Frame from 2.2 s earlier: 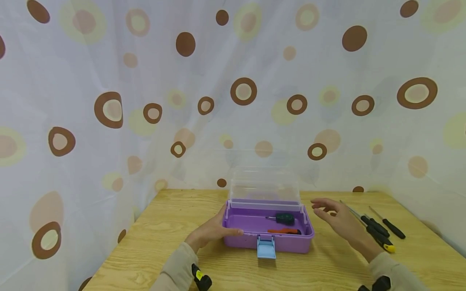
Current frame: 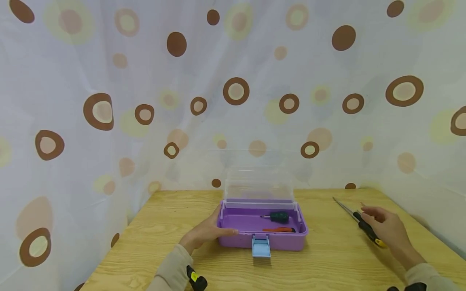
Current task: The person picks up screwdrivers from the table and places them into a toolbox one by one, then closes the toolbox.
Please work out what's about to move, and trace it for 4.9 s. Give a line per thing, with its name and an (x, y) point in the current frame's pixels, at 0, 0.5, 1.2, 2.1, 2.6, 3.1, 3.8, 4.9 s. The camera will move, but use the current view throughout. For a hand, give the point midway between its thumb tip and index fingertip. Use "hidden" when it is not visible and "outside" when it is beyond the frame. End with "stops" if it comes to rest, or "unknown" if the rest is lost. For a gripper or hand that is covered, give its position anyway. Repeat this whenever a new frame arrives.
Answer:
long black and yellow screwdriver: (363, 226) (363, 226) (362, 224) (362, 220) (362, 215) (361, 208) (352, 201) (330, 200)
right hand: (361, 208) (363, 224) (365, 228) (368, 220) (370, 212) (370, 205) (362, 201) (342, 198)

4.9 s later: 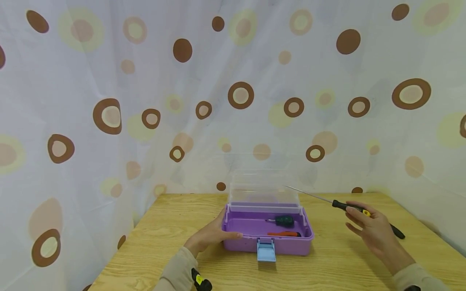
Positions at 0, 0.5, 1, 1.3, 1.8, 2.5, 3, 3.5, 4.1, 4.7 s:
long black and yellow screwdriver: (336, 204) (324, 204) (316, 204) (308, 205) (298, 207) (289, 212) (280, 220) (268, 233) stops
right hand: (348, 202) (336, 202) (328, 201) (320, 201) (308, 202) (300, 207) (290, 211) (291, 207) (301, 202) (306, 202)

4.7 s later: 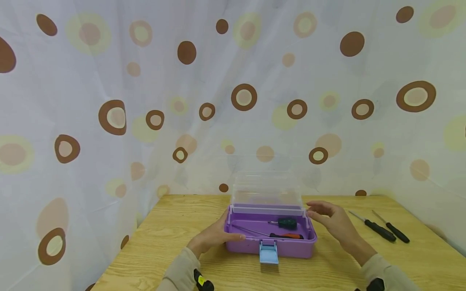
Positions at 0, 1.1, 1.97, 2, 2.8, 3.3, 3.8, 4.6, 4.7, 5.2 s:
right hand: (309, 204) (329, 204) (343, 204) (344, 204) (357, 205) (366, 205) (375, 213) (376, 226) stops

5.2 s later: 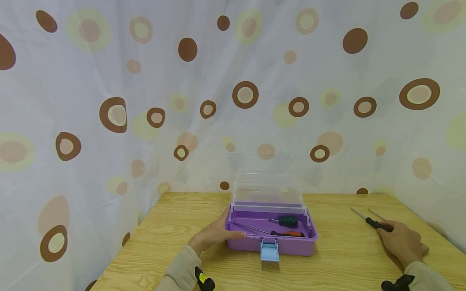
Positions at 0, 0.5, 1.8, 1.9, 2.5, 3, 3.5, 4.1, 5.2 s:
dark green-black medium screwdriver: (375, 225) (376, 222) (369, 213) (368, 213) (363, 209) (360, 208) (356, 206) (351, 204) (338, 200)
right hand: (378, 224) (380, 221) (375, 210) (374, 209) (370, 205) (367, 204) (363, 202) (358, 200) (344, 197)

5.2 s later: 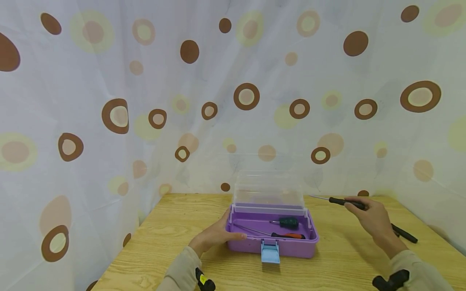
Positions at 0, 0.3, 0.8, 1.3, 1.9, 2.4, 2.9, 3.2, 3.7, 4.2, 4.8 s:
dark green-black medium screwdriver: (339, 201) (334, 200) (322, 200) (317, 201) (307, 201) (300, 200) (293, 201) (291, 201) (286, 203) (282, 206) (281, 202)
right hand: (345, 199) (342, 197) (330, 197) (325, 196) (315, 197) (308, 197) (301, 196) (299, 197) (293, 199) stops

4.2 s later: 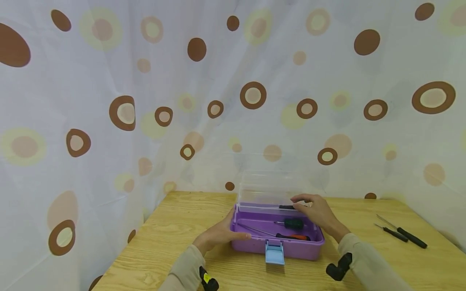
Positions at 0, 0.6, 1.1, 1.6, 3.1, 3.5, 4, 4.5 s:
right hand: (295, 200) (297, 200) (301, 201) (308, 200) (350, 201) (364, 206) (384, 212) (391, 220)

